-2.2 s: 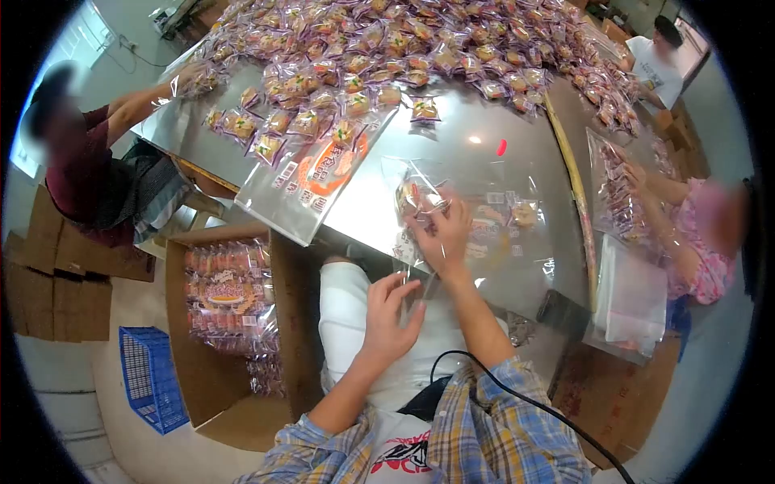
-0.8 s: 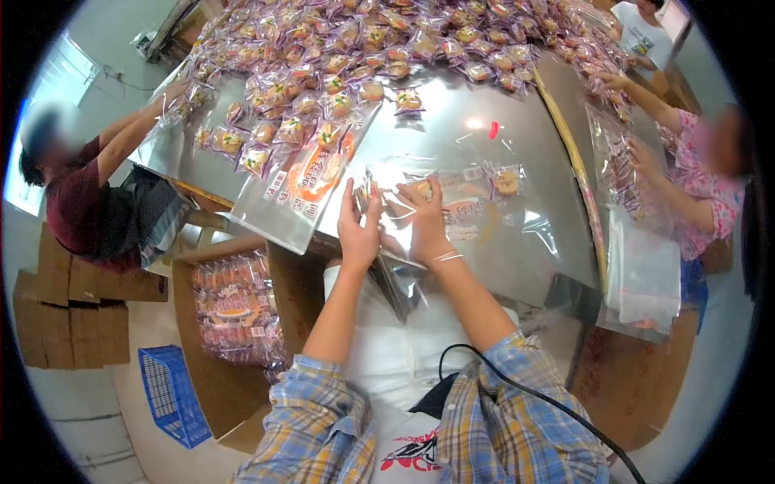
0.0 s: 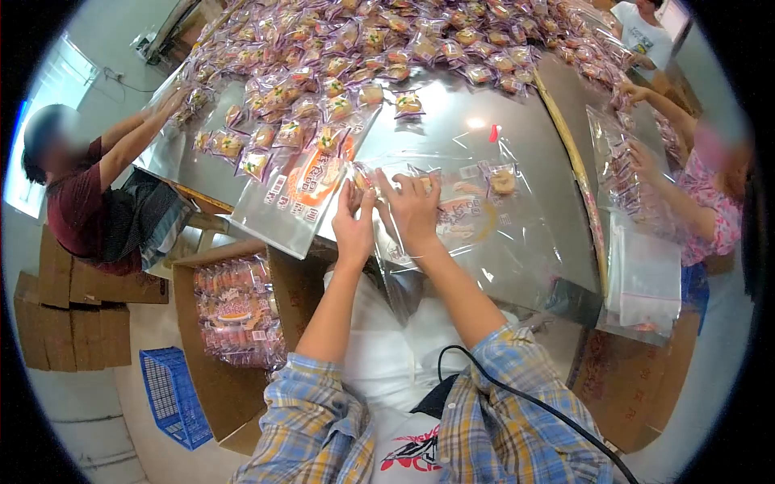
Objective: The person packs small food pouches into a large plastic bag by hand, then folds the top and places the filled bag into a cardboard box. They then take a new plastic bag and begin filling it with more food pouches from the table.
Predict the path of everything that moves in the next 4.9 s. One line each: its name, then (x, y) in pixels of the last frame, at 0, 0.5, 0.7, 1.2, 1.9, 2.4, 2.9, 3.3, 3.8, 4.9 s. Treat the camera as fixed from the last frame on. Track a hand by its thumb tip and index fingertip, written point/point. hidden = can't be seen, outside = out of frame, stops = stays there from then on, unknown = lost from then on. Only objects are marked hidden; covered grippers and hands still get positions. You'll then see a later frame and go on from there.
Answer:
purple-edged pastry pouch: (362, 181) (366, 185) (365, 187) (364, 184) (361, 183) (365, 189) (367, 186) (363, 187) (377, 175) (367, 177)
purple-edged pastry pouch: (419, 184) (421, 182) (421, 182) (421, 182) (418, 184) (406, 184) (406, 190) (383, 179) (395, 183) (386, 181)
purple-edged pastry pouch: (501, 180) (501, 180) (501, 180) (501, 180) (501, 180) (501, 180) (501, 180) (501, 180) (501, 180) (441, 155)
left hand: (370, 193)/(349, 183) (382, 248)/(361, 239) (406, 292)/(402, 279) (367, 278)/(361, 264) (367, 204)/(366, 180) (370, 205)/(365, 181) (370, 204)/(364, 180) (369, 202)/(357, 175) (384, 200)/(382, 169) (389, 203)/(384, 174)
right hand: (381, 201)/(381, 173) (379, 213)/(379, 194) (377, 212)/(374, 202) (379, 212)/(372, 200) (406, 197)/(413, 172) (404, 191)/(421, 174) (406, 199)/(405, 178) (390, 203)/(394, 172) (393, 197)/(395, 177) (435, 183)/(444, 163)

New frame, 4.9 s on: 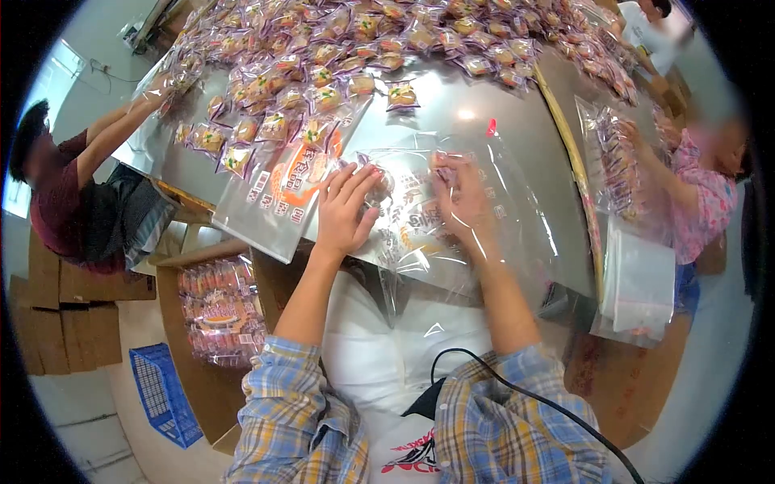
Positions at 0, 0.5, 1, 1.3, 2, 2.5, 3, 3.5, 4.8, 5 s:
purple-edged pastry pouch: (377, 181) (371, 180) (368, 174) (367, 168) (367, 168) (369, 167) (375, 160) (379, 157) (374, 164) (374, 164)
purple-edged pastry pouch: (449, 173) (420, 197) (397, 167) (395, 164) (392, 162) (390, 161) (395, 156) (401, 153) (395, 162) (397, 156)
left hand: (380, 206)/(375, 174) (379, 207)/(374, 173) (375, 203)/(367, 168) (348, 188)/(324, 171) (346, 183)/(339, 183) (347, 188)/(342, 189) (371, 209)/(355, 228) (365, 210)/(338, 227) (352, 187)/(348, 206) (348, 188)/(346, 206)
right hand: (430, 183)/(440, 162) (431, 205)/(429, 189) (398, 176)/(402, 152) (394, 178)/(407, 162) (389, 184)/(405, 157) (362, 198)/(402, 155) (364, 189)/(407, 153) (368, 181)/(413, 151) (394, 197)/(423, 157) (428, 256)/(431, 232)

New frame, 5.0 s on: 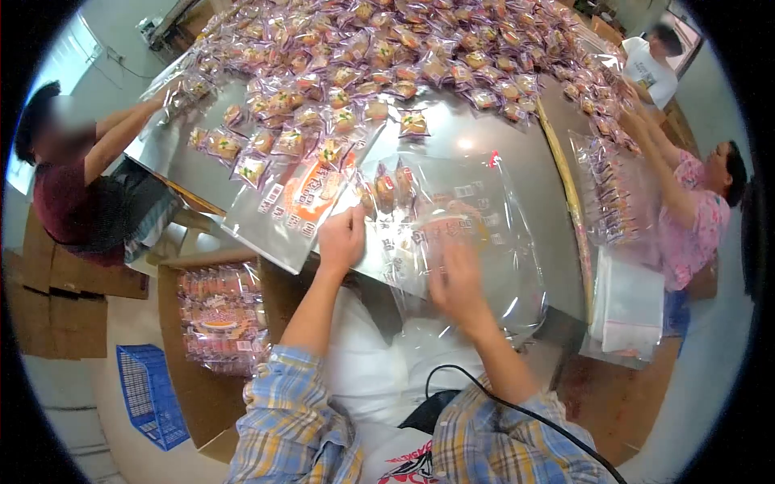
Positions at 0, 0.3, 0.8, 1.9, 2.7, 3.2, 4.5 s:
large clear printed plastic bag: (453, 237) (448, 237) (443, 237) (420, 228) (425, 231) (443, 238) (437, 246)
purple-edged pastry pouch: (413, 125) (413, 125) (413, 125) (406, 115) (370, 99) (498, 342) (484, 339)
left hand: (360, 207)/(356, 224) (360, 204)/(355, 222) (362, 204)/(356, 220) (365, 208)/(360, 221) (366, 208)/(361, 221) (369, 211)/(360, 224) (379, 349)/(390, 326)
right hand: (431, 275)/(436, 252) (517, 303)/(510, 295) (410, 407)/(433, 386) (401, 121)/(405, 95) (381, 108)/(370, 83) (505, 366)/(484, 335) (493, 363)/(487, 321)

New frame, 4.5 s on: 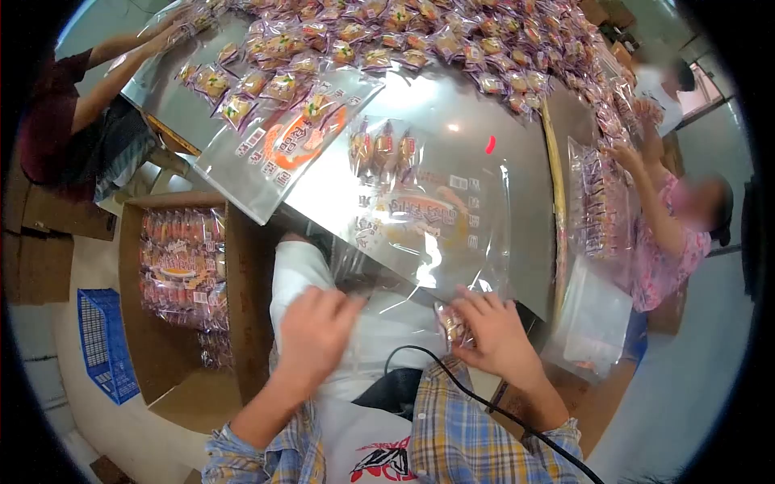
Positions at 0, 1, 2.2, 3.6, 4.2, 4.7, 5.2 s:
purple-edged pastry pouch: (453, 324) (422, 305) (438, 188) (431, 161) (434, 162) (426, 163) (427, 164)
purple-edged pastry pouch: (465, 332) hidden (439, 217) (429, 199) (438, 190) (434, 205) (428, 209)
purple-edged pastry pouch: hidden hidden (475, 203) (483, 198) (464, 167) (457, 173) (465, 189)
left hand: (343, 319)/(358, 296) (433, 231)/(449, 225) (420, 191)/(421, 161) (416, 187)/(420, 156) (420, 191)/(429, 159) (418, 193)/(424, 158) (417, 186)/(418, 161)
right hand: (459, 351)/(459, 307) (423, 323)/(429, 285) (434, 176)/(432, 169) (432, 178)/(444, 157) (438, 158)/(454, 154) (440, 166)/(443, 151) (437, 192)/(474, 169)

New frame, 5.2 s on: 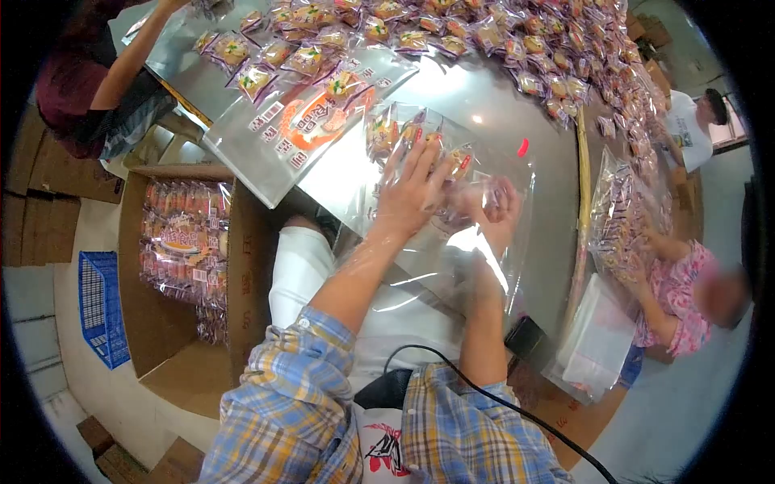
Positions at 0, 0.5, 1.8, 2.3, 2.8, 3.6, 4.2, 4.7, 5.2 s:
purple-edged pastry pouch: (458, 162) (458, 162) (454, 164) (456, 154) (449, 153) (449, 152) (449, 156) (445, 152) (446, 148)
purple-edged pastry pouch: (453, 212) (469, 242) (489, 198) (476, 167) (473, 161) (470, 163) (472, 165) (467, 160) (468, 157)
purple-edged pastry pouch: (496, 196) (511, 202) (511, 202) (511, 202) (503, 191) (501, 178) (503, 184) (502, 178) (506, 175)
left hand: (444, 185)/(449, 158) (449, 185)/(450, 161) (453, 192)/(445, 163) (447, 194)/(463, 171) (447, 192)/(468, 171) (445, 194)/(463, 172) (447, 194)/(468, 175) (437, 197)/(455, 180) (442, 188)/(460, 166)
right hand: (465, 195)/(507, 174) (466, 255)/(460, 225) (479, 197)/(512, 188) (465, 185)/(480, 174) (477, 200)/(512, 179) (490, 197)/(508, 181) (483, 195)/(503, 179) (486, 193)/(502, 183) (470, 185)/(496, 175)

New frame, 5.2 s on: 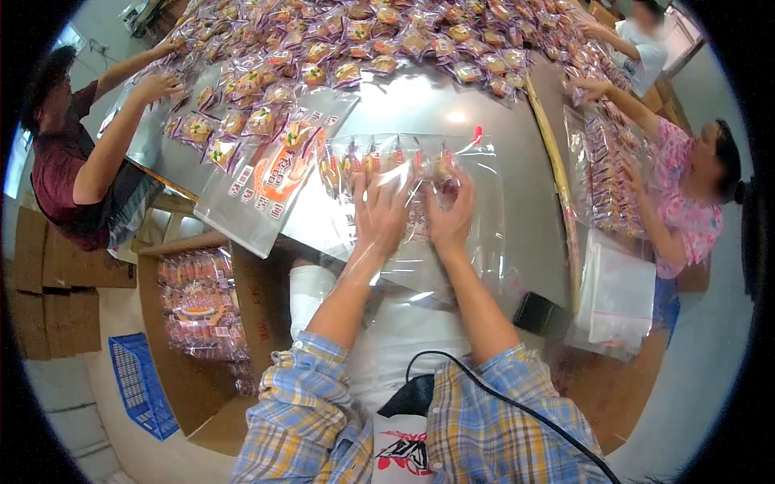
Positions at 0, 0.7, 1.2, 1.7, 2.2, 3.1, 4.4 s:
large clear printed plastic bag: (412, 223) (411, 222) (410, 220) (414, 222) (411, 218) (411, 215) (384, 203)
purple-edged pastry pouch: (373, 166) (374, 162) (375, 163) (375, 163) (374, 163) (371, 164) (390, 170)
left hand: (404, 199)/(411, 174) (410, 205)/(422, 178) (406, 206)/(410, 193) (423, 194)/(419, 165) (418, 188)/(423, 165) (434, 182)/(433, 159) (427, 198)/(422, 172)
right hand: (427, 187)/(449, 171) (438, 190)/(459, 168) (439, 192)/(461, 175) (439, 192)/(454, 173) (440, 184)/(455, 172) (440, 205)/(453, 170) (322, 96)/(331, 61)

